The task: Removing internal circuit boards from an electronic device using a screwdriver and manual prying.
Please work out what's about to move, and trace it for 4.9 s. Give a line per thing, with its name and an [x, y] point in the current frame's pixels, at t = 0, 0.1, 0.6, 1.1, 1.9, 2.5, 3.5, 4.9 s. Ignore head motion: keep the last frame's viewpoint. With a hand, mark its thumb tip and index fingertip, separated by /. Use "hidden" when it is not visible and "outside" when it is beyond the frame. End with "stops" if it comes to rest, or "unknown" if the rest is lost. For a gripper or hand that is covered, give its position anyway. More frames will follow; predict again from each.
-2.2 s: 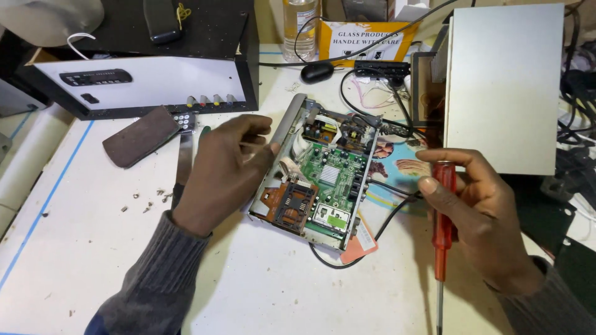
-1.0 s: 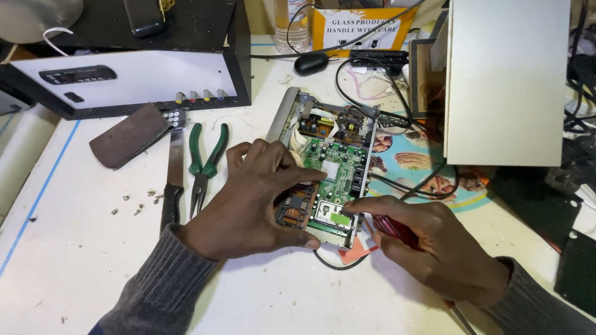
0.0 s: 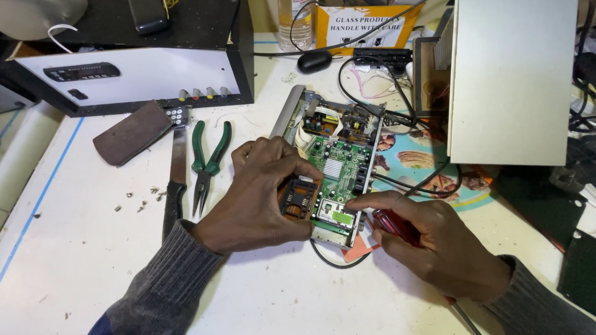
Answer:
silver set-top box with exposed circuit boards: [324, 166] [325, 166] [320, 167] [320, 166] [323, 161] [316, 150] [319, 152] [317, 140]
red-handled screwdriver: [408, 237] [408, 236] [413, 230] [412, 228] [456, 241] [366, 165] [379, 167] [366, 208]
left hand: [313, 230]/[321, 185] [317, 229]/[324, 187] [279, 168]/[265, 161] [276, 184]/[267, 162] [274, 169]/[267, 148] [266, 167]/[262, 144] [267, 188]/[273, 147] [268, 162]/[269, 132]
right hand: [377, 236]/[349, 208] [379, 235]/[351, 207] [386, 226]/[358, 203] [385, 228]/[358, 201] [412, 190]/[394, 152] [313, 182]/[274, 180] [325, 180]/[286, 172] [314, 221]/[326, 159]

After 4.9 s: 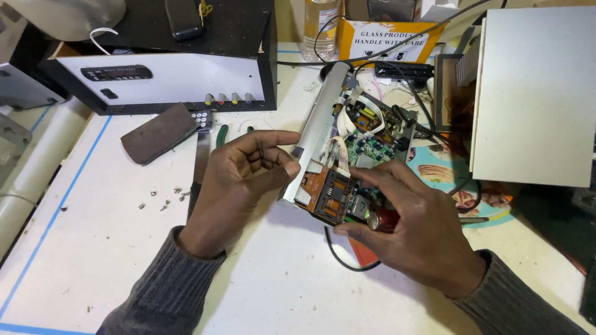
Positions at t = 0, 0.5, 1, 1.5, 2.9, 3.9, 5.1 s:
silver set-top box with exposed circuit boards: [346, 151] [348, 159] [352, 169] [349, 169] [351, 180] [355, 157] [377, 121]
red-handled screwdriver: [391, 221] [395, 220] [445, 171] [431, 177] [428, 198] [418, 196] [428, 207]
left hand: [299, 170]/[299, 141] [305, 168]/[292, 141] [310, 178]/[309, 158] [382, 231]/[390, 212] [296, 156]/[294, 166] [292, 157]/[292, 132] [315, 196]/[319, 167]
right hand: [338, 231]/[352, 169] [351, 228]/[349, 181] [414, 169]/[409, 155] [411, 192]/[390, 143] [431, 205]/[402, 192] [420, 196]/[412, 190] [409, 172]/[424, 180]

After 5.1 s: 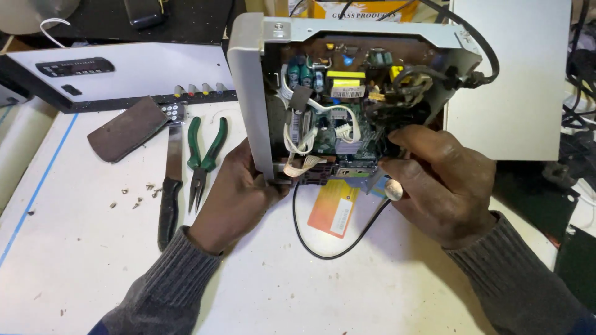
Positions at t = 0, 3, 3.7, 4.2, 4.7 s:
silver set-top box with exposed circuit boards: [345, 104] [368, 148] [364, 161] [368, 155] [345, 141]
red-handled screwdriver: [396, 189] [551, 209] [560, 219] [547, 231] [518, 259]
left hand: [289, 185]/[291, 155] [364, 189]/[336, 150] [371, 214]/[345, 161] [390, 204]/[381, 187] [338, 199]/[362, 182]
right hand: [376, 155]/[391, 162] [549, 256]/[563, 216] outside/[570, 233] unknown

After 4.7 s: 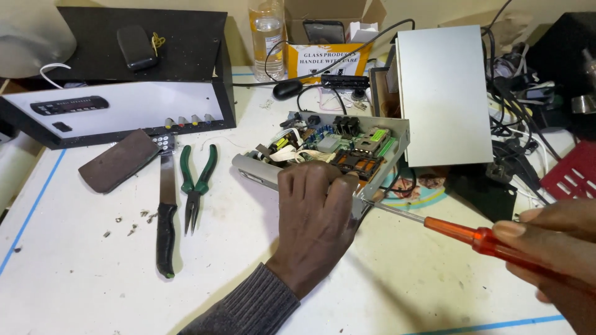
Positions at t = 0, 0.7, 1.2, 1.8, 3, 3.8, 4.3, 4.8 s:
silver set-top box with exposed circuit boards: [331, 154] [319, 153] [310, 150] [306, 151] [303, 152] [302, 160] stops
red-handled screwdriver: [477, 238] [451, 237] [444, 236] [438, 233] [437, 234] [440, 239] stops
left hand: [329, 203]/[349, 185] [334, 192]/[345, 193] [330, 187]/[340, 189] [333, 185]/[336, 193] [355, 220]/[334, 196] [293, 214]/[309, 207] [98, 252]/[105, 230] [103, 252]/[110, 226]
right hand: [532, 274]/[506, 220] [487, 246]/[477, 254] [479, 247]/[498, 262] [486, 248]/[485, 225] [468, 252]/[471, 242] [477, 257]/[468, 240] [467, 256]/[464, 243] [476, 258]/[475, 243]

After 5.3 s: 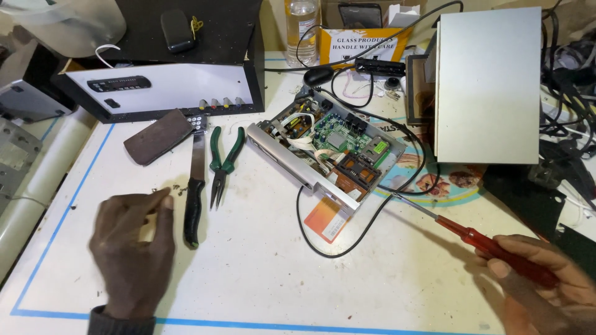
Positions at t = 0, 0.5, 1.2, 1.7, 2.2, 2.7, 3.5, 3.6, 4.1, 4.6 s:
silver set-top box with exposed circuit boards: [327, 149] [332, 147] [333, 146] [338, 132] [335, 113] [318, 122] [297, 91] [302, 92] [344, 107] [380, 100]
red-handled screwdriver: [470, 236] [473, 258] [458, 257] [467, 255] [503, 245] [491, 251] [518, 250] [504, 255] [405, 178] [444, 159]
left hand: [168, 201]/[162, 194] [282, 134]/[270, 114] [308, 187]/[271, 158] [320, 149]/[266, 152] [315, 104]/[333, 107] [301, 146]/[309, 146] [312, 155]/[302, 124] [316, 160]/[308, 130] [351, 178]/[351, 164] [340, 185]/[338, 184]
right hand: [494, 262]/[506, 243] [487, 309]/[490, 271] [455, 269]/[472, 255] [463, 266]/[481, 254] [503, 261]/[515, 247] [494, 264]/[505, 255] [494, 265]/[507, 234] [442, 251]/[457, 264] [410, 172]/[407, 182] [395, 152]/[428, 175]

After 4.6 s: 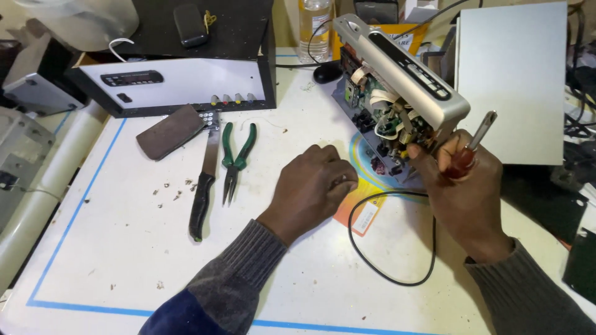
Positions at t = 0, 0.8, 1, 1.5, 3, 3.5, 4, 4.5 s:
silver set-top box with exposed circuit boards: [396, 98] [391, 93] [375, 90] [362, 111] [356, 124] [353, 128] stops
red-handled screwdriver: [464, 158] [452, 164] [435, 182] [449, 236] [450, 261] [481, 250] [475, 242] [479, 244]
left hand: [354, 184]/[352, 183] [191, 166]/[190, 152] [369, 118]/[374, 133] [367, 135]/[365, 148] [371, 153]/[371, 156] [373, 165]/[357, 182] [376, 171]/[363, 180] [382, 175]/[372, 179]
right hand: [413, 151]/[447, 175] [408, 153]/[449, 178] [405, 168]/[410, 139] [456, 262]/[458, 235] [469, 270]/[440, 246] [511, 278]/[520, 269] [511, 287]/[496, 282] [485, 261]/[498, 275]

